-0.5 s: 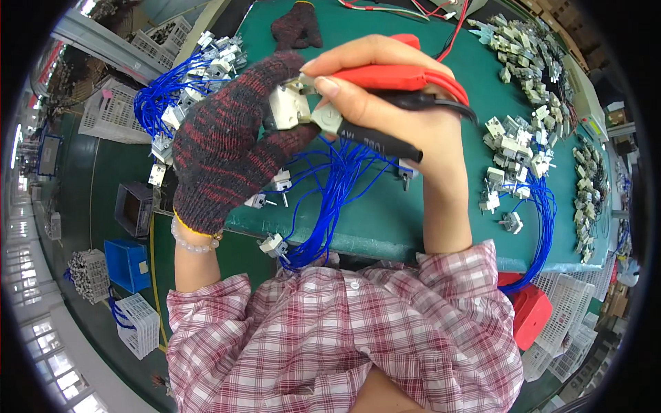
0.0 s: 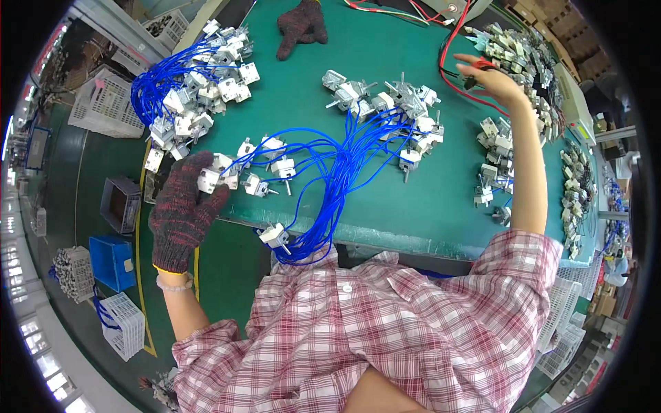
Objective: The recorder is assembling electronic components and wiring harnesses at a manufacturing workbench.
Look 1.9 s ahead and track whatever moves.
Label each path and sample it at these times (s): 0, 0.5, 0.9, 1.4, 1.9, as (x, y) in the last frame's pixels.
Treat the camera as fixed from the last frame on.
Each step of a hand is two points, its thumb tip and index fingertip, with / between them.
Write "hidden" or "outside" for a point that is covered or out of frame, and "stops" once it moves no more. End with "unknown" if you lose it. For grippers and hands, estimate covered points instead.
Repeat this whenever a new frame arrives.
red and black test clip leads: (477, 70) (432, 64) (417, 78) stops
white switch component with blue wire: (215, 178) (220, 163) (220, 163) (220, 163) hidden
left hand: (218, 190)/(209, 159) (292, 174)/(289, 133) (367, 214)/(391, 183) (380, 195)/(398, 183) (369, 187)/(388, 180)
right hand: (459, 66)/(454, 58) (405, 28)/(430, 57) (330, 4)/(327, 34) (530, 268)/(545, 267) (525, 232)/(532, 238)

